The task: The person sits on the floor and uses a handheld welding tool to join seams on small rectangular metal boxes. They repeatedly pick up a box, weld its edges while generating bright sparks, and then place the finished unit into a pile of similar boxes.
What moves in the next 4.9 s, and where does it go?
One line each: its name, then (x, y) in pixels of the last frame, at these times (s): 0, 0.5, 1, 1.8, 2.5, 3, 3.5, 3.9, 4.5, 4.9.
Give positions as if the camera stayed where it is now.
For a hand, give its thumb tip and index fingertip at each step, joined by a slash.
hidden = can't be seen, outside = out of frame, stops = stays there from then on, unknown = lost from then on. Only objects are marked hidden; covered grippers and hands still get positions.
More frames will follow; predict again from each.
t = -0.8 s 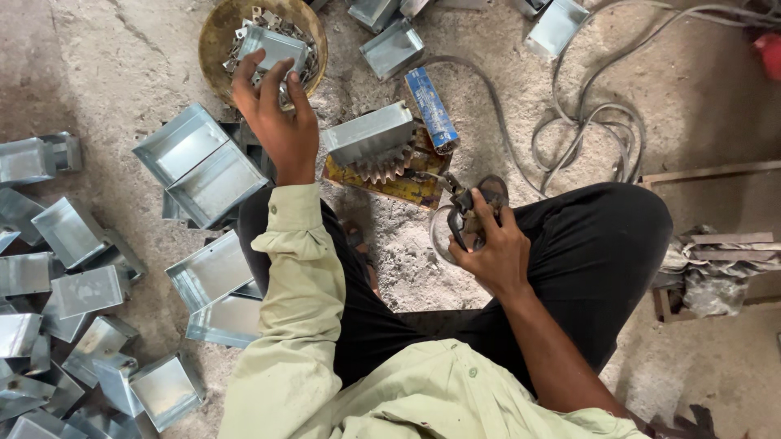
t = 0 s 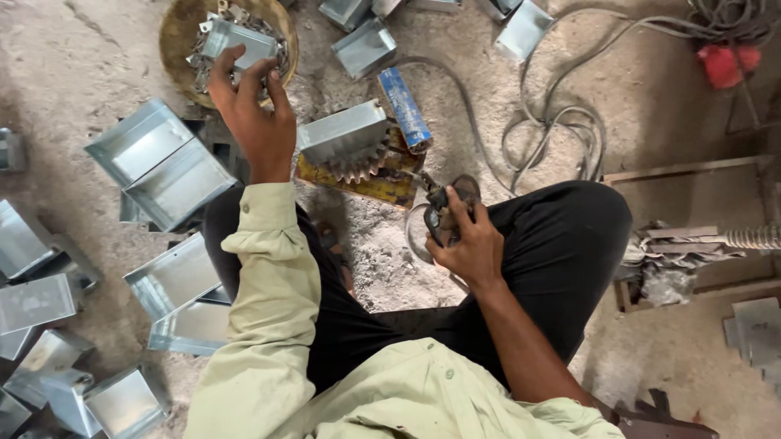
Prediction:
black welding electrode holder with rod: (441, 211) (439, 212) (433, 215) (436, 215) (449, 207) (444, 207) (446, 211) (538, 184) (515, 207) (511, 202)
left hand: (272, 73)/(273, 63) (278, 75)/(279, 66) (285, 74)/(287, 64) (290, 76)/(292, 65) (293, 76)/(295, 65) (293, 75)/(294, 65) (292, 74)/(293, 58) (291, 74)/(292, 62) (293, 79)/(295, 68) (295, 82)/(295, 69)
right hand: (430, 239)/(448, 187) (428, 241)/(444, 188) (425, 243)/(439, 192) (429, 240)/(447, 190) (435, 229)/(459, 183) (431, 230)/(453, 182) (437, 227)/(460, 182) (495, 202)/(561, 171) (477, 231)/(538, 189) (475, 228)/(533, 186)

